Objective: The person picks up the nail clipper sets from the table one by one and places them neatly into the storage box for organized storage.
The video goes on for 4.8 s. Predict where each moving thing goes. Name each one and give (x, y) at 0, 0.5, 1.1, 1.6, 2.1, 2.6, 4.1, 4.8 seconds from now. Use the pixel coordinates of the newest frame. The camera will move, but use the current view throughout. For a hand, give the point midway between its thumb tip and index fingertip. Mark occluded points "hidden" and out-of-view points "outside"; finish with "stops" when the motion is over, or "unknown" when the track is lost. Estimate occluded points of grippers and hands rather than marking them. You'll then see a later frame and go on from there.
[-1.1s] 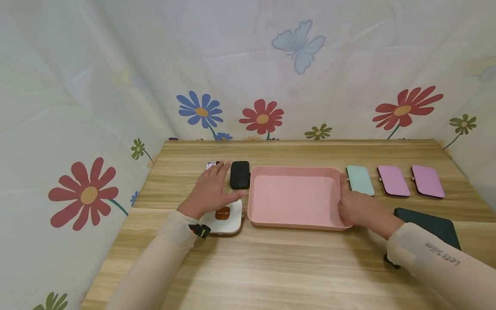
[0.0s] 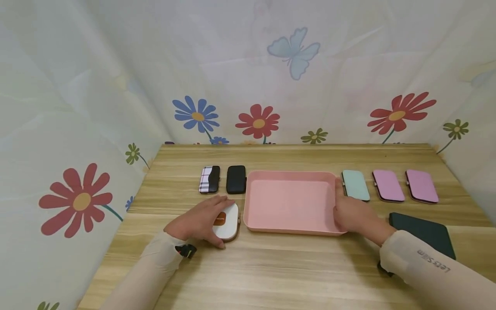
white square case with orange label: (222, 220) (222, 222) (221, 214) (239, 199) (256, 193) (264, 191) (269, 195) (269, 195)
left hand: (235, 220) (235, 220) (234, 214) (250, 199) (266, 193) (274, 192) (279, 196) (277, 197)

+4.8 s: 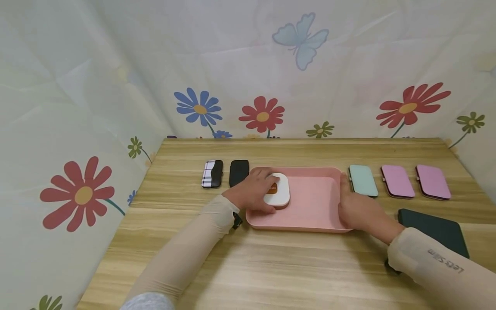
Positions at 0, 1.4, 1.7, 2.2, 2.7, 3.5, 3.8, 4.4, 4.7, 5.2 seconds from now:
black nail clipper case: (239, 172) (239, 172) (239, 172) (239, 172) (240, 174) (242, 174) (242, 175) (240, 181) (239, 184) (238, 185)
left hand: (281, 193) (276, 186) (270, 179) (258, 172) (252, 175) (252, 175) (251, 177) (249, 182) (248, 186) (246, 185)

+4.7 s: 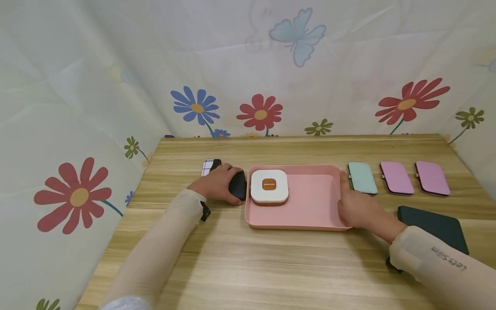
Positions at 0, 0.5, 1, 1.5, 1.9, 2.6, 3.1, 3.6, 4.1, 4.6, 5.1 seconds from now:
black nail clipper case: (236, 184) (234, 185) (248, 184) (272, 183) (287, 182) (310, 187) (321, 188) (328, 193) (325, 193) (326, 192) (330, 189)
left hand: (247, 185) (245, 184) (260, 183) (282, 183) (294, 182) (317, 188) (326, 190) (331, 195) (327, 197) (325, 197) (331, 194)

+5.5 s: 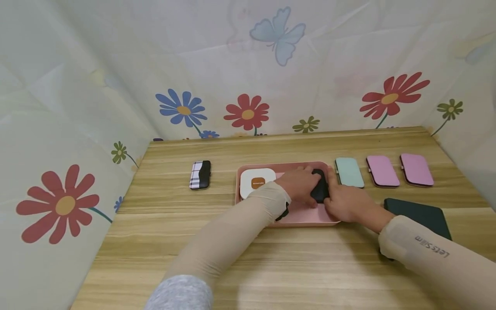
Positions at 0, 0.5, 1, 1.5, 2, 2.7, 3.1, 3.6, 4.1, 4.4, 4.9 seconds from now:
plaid and black nail clipper case: (200, 174) (200, 174) (200, 174) (200, 174) (200, 174) (202, 174) (203, 174) (202, 176) (204, 178) (207, 178) (214, 178)
left hand: (320, 191) (318, 188) (300, 176) (268, 161) (243, 163) (225, 169) (217, 173) (215, 175) (216, 176) (220, 177) (227, 176)

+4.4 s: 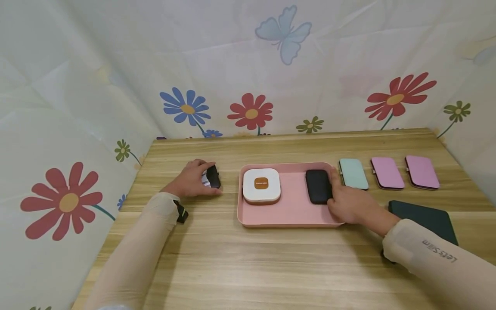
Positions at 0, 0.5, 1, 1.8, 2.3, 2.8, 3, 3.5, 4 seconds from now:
plaid and black nail clipper case: (210, 177) (217, 178) (225, 178) (248, 180) (266, 178) (281, 177) (287, 180) (297, 182) (300, 184)
left hand: (223, 176) (230, 176) (238, 178) (259, 179) (277, 175) (291, 175) (297, 178) (304, 182) (307, 184)

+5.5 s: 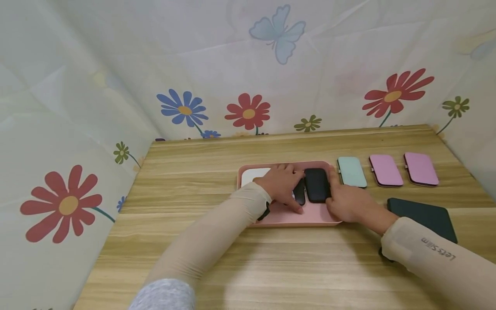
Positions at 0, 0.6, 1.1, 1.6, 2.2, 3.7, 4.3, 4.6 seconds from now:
left hand: (307, 191) (304, 192) (304, 190) (304, 188) (301, 185) (257, 178) (247, 186) (244, 184)

